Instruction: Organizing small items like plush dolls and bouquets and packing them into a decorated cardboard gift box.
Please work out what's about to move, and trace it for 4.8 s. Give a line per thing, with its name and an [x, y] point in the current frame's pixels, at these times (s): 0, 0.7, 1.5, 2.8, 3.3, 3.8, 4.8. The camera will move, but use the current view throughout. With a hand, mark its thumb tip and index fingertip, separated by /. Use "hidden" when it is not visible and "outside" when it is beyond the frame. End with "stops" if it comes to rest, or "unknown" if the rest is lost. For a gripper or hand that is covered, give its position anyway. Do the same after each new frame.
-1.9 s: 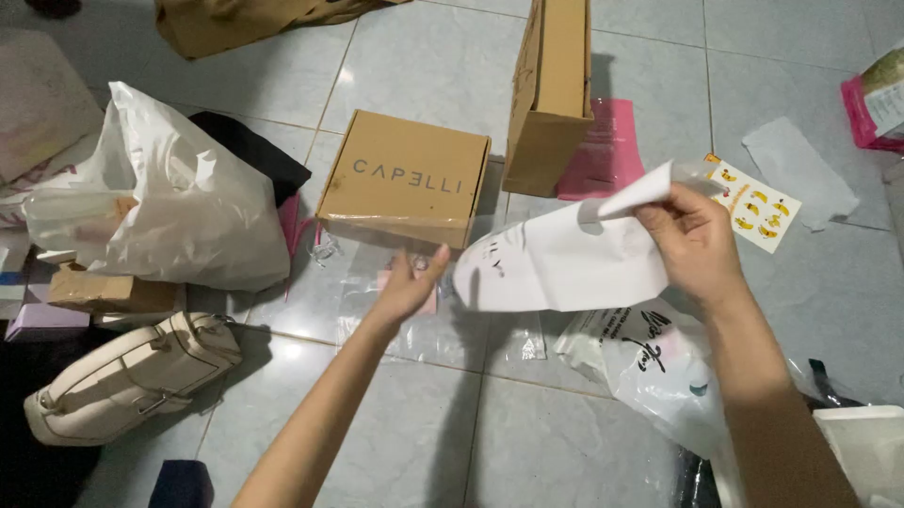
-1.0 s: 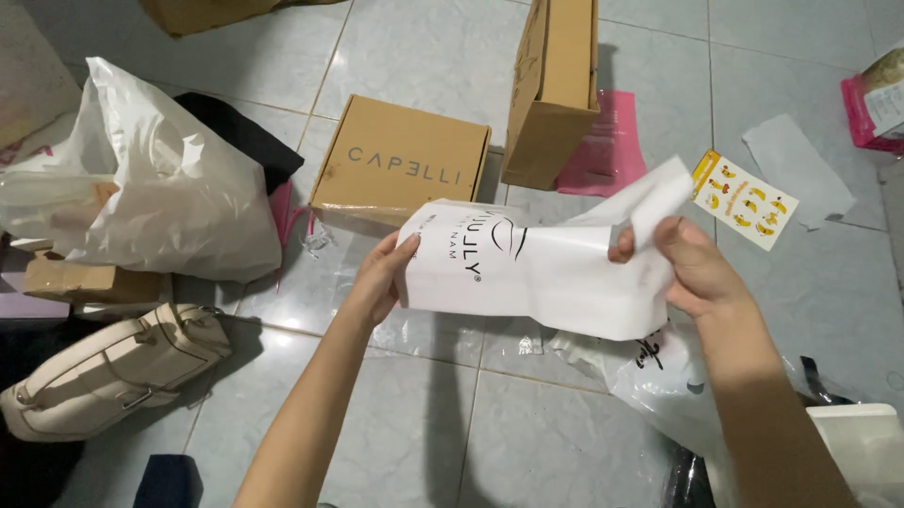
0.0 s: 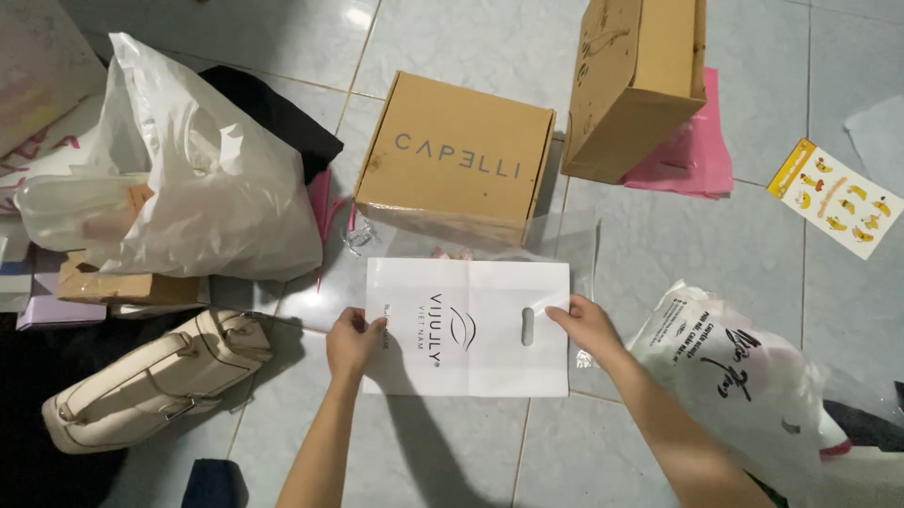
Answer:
white VIJULLY plastic bag: [468, 327] [467, 306] [466, 313] hidden hidden [477, 352] [477, 352]
white tissue sheet: [879, 141] [879, 141] [879, 141] [879, 141] outside [858, 215] [693, 313]
left hand: [385, 322]/[369, 322] [367, 312]/[349, 293] [450, 332]/[449, 311] [628, 292]/[622, 259] [626, 288]/[628, 257] [729, 294]/[692, 263] [582, 261]/[600, 263]
right hand: [550, 310]/[552, 304] [558, 304]/[569, 281] [616, 292]/[610, 275] [856, 268]/[853, 250] outside [874, 323]/[870, 301] [753, 280]/[769, 294]

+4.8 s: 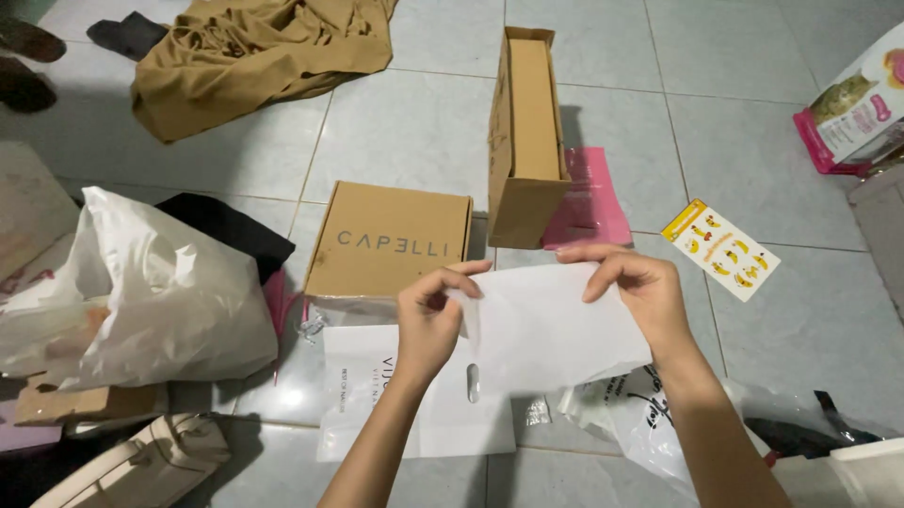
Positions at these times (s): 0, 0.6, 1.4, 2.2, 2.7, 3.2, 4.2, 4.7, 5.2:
white tissue sheet: [551, 325] [476, 319] [112, 256] hidden hidden hidden hidden hidden hidden
pink plastic bag: [588, 200] [588, 200] [588, 200] [588, 200] [588, 200] [588, 200] [670, 240] [611, 307] [495, 325]
left hand: [463, 297]/[472, 296] [423, 296]/[441, 272] [89, 266]/[69, 270] [180, 271]/[177, 278] [196, 208]/[155, 180] [535, 273]/[535, 264] [521, 282]/[521, 278] [513, 290]/[502, 272] [411, 301]/[421, 292]
right hand: [579, 291]/[591, 300] [499, 300]/[506, 259] [412, 352]/[405, 329] [431, 339]/[423, 324] [474, 316]/[472, 308] [642, 307]/[630, 318] [705, 216]/[711, 215] [732, 259]/[714, 273] [636, 273]/[630, 236]

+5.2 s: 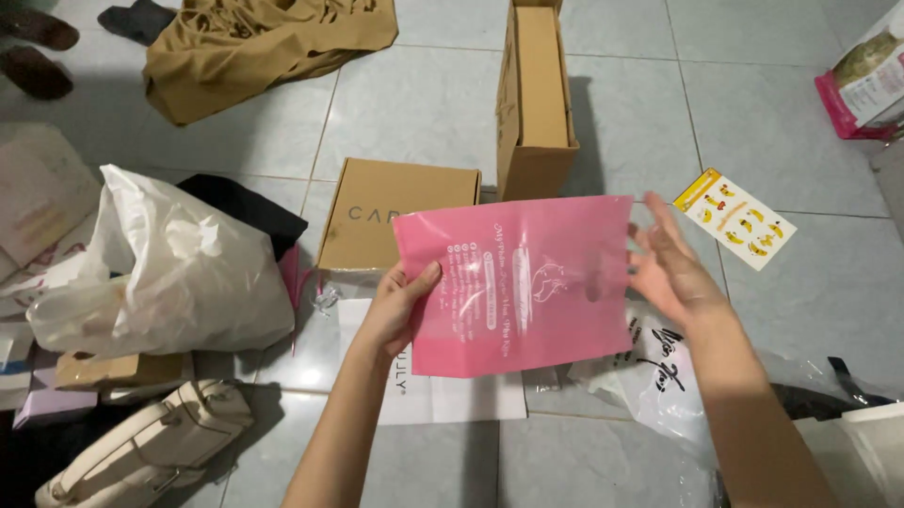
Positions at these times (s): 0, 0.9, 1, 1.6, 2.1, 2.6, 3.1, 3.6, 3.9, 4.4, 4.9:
white VIJULLY plastic bag: [438, 395] [438, 395] [438, 395] [438, 395] [438, 395] [455, 353] [513, 273] [550, 243] [569, 229] [511, 272] [495, 265]
pink plastic bag: [516, 286] [436, 349] [443, 361] [434, 375] [436, 374] [454, 361] [508, 271] [555, 232] [570, 220] [513, 277] [491, 271]
left hand: [433, 265]/[441, 257] [364, 340]/[362, 337] [369, 367]/[365, 364] [354, 372]/[347, 365] [361, 366]/[351, 368] [382, 351]/[380, 357] [405, 278]/[409, 262] [456, 261]/[449, 244] [453, 261]/[452, 246] [403, 249]/[449, 232] [458, 270]/[457, 248]
right hand: [656, 227]/[649, 194] [509, 324]/[508, 326] [518, 354]/[518, 355] [500, 359]/[500, 353] [496, 350]/[505, 343] [523, 331]/[522, 319] [663, 240]/[620, 227] [614, 247]/[590, 224] [605, 254]/[598, 234] [590, 288]/[560, 271] [585, 341]/[560, 247]

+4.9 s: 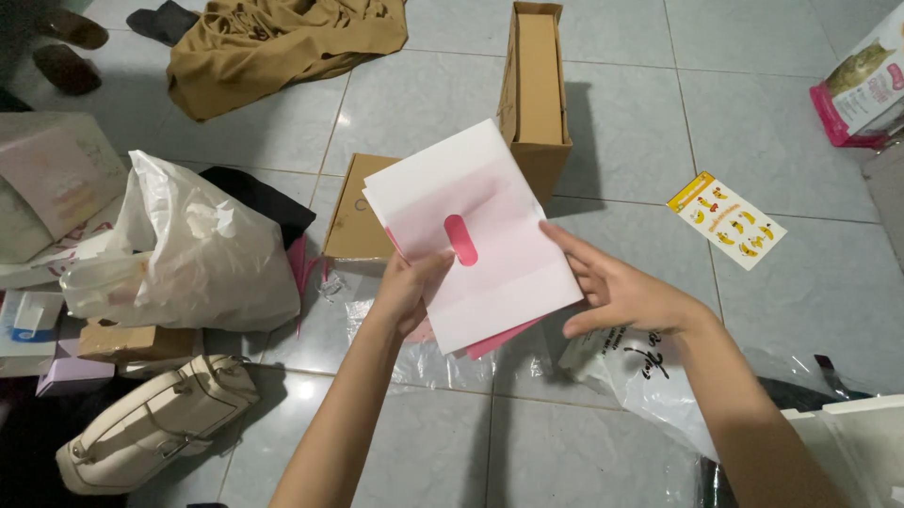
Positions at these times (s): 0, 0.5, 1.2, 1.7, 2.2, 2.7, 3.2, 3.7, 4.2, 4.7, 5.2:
white VIJULLY plastic bag: [473, 237] [513, 261] [527, 281] [419, 212] [47, 214] [101, 214] [125, 229] [154, 224] [206, 224] [180, 226] [150, 228]
pink plastic bag: [477, 254] [505, 270] [523, 278] [415, 212] [22, 217] [73, 211] [101, 223] [139, 218] [191, 222] hidden hidden
left hand: [448, 255]/[448, 235] [462, 274]/[473, 252] [472, 283]/[483, 247] [385, 241]/[378, 218] outside [53, 236]/[38, 209] [86, 245]/[74, 215] [121, 243]/[116, 220] [216, 245]/[188, 231] [172, 225]/[132, 185] [346, 261]/[351, 275]
right hand: [561, 319]/[542, 231] [573, 263]/[556, 254] [598, 242]/[575, 249] [566, 235]/[548, 224] [341, 259]/[330, 257] [208, 225]/[224, 227] [236, 227]/[237, 241] [222, 237]/[220, 236] [216, 246]/[212, 239] [342, 229]/[352, 233] [553, 277]/[549, 286]

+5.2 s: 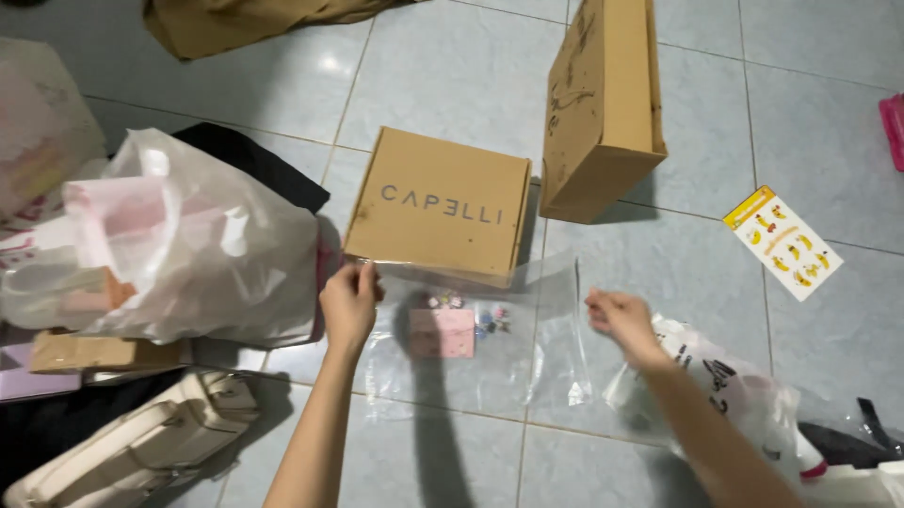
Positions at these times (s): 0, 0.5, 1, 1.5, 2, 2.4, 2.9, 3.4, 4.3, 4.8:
clear plastic zip bag: [473, 336] [478, 333] [508, 308] [644, 297] [781, 322] [778, 340] [803, 349] [852, 365] outside [826, 317]
left hand: [370, 264]/[374, 280] [373, 327]/[361, 331] [375, 301]/[372, 303] [547, 255]/[544, 257] [613, 275]/[622, 251] [625, 276]/[625, 257] [585, 257]/[609, 247] [615, 281]/[597, 268] [605, 285]/[602, 260] [616, 310]/[594, 248]
right hand: [596, 294]/[588, 301] [574, 316]/[578, 315] [636, 290]/[634, 299] [702, 283]/[705, 291] [627, 342]/[635, 325] [737, 278]/[755, 247] [756, 293]/[714, 289] [758, 276]/[731, 271] [745, 287]/[735, 252] [704, 310]/[692, 303]

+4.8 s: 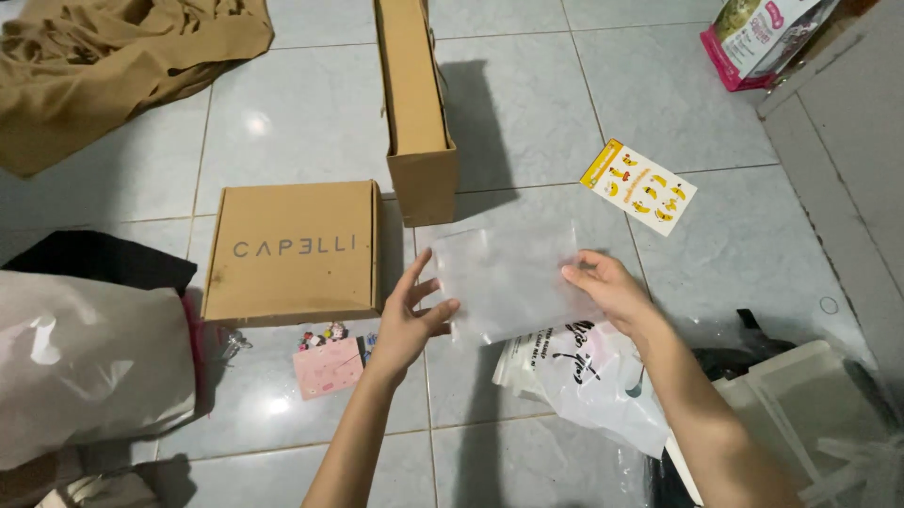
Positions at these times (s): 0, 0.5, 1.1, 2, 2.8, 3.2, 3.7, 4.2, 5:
clear plastic zip bag: [511, 282] [619, 198] [600, 184] [600, 184] [600, 184] [600, 184] [600, 184] hidden hidden
brown paper gift bag: [417, 120] [417, 120] [417, 120] [451, 191] [463, 208] [457, 214] [422, 185] [448, 136] [459, 159]
decorated cardboard gift box: [412, 75] [412, 75] [412, 75] [412, 75] [478, 194] [478, 187] [494, 141] [566, 72] [692, 92]
left hand: [454, 304]/[427, 250] [424, 281]/[429, 268] [405, 254]/[411, 242] [438, 257]/[398, 226] [463, 283]/[429, 248] [472, 277]/[446, 255] [479, 271]/[453, 250] [511, 251]/[472, 216] [476, 227]/[471, 236]
right hand: [561, 274]/[554, 269] [645, 245]/[641, 245] [565, 205]/[574, 193] [520, 250]/[536, 258] [470, 253]/[519, 181] [480, 237]/[522, 170] [523, 185]/[571, 101] [613, 161]/[692, 37] [846, 143]/[802, 128]

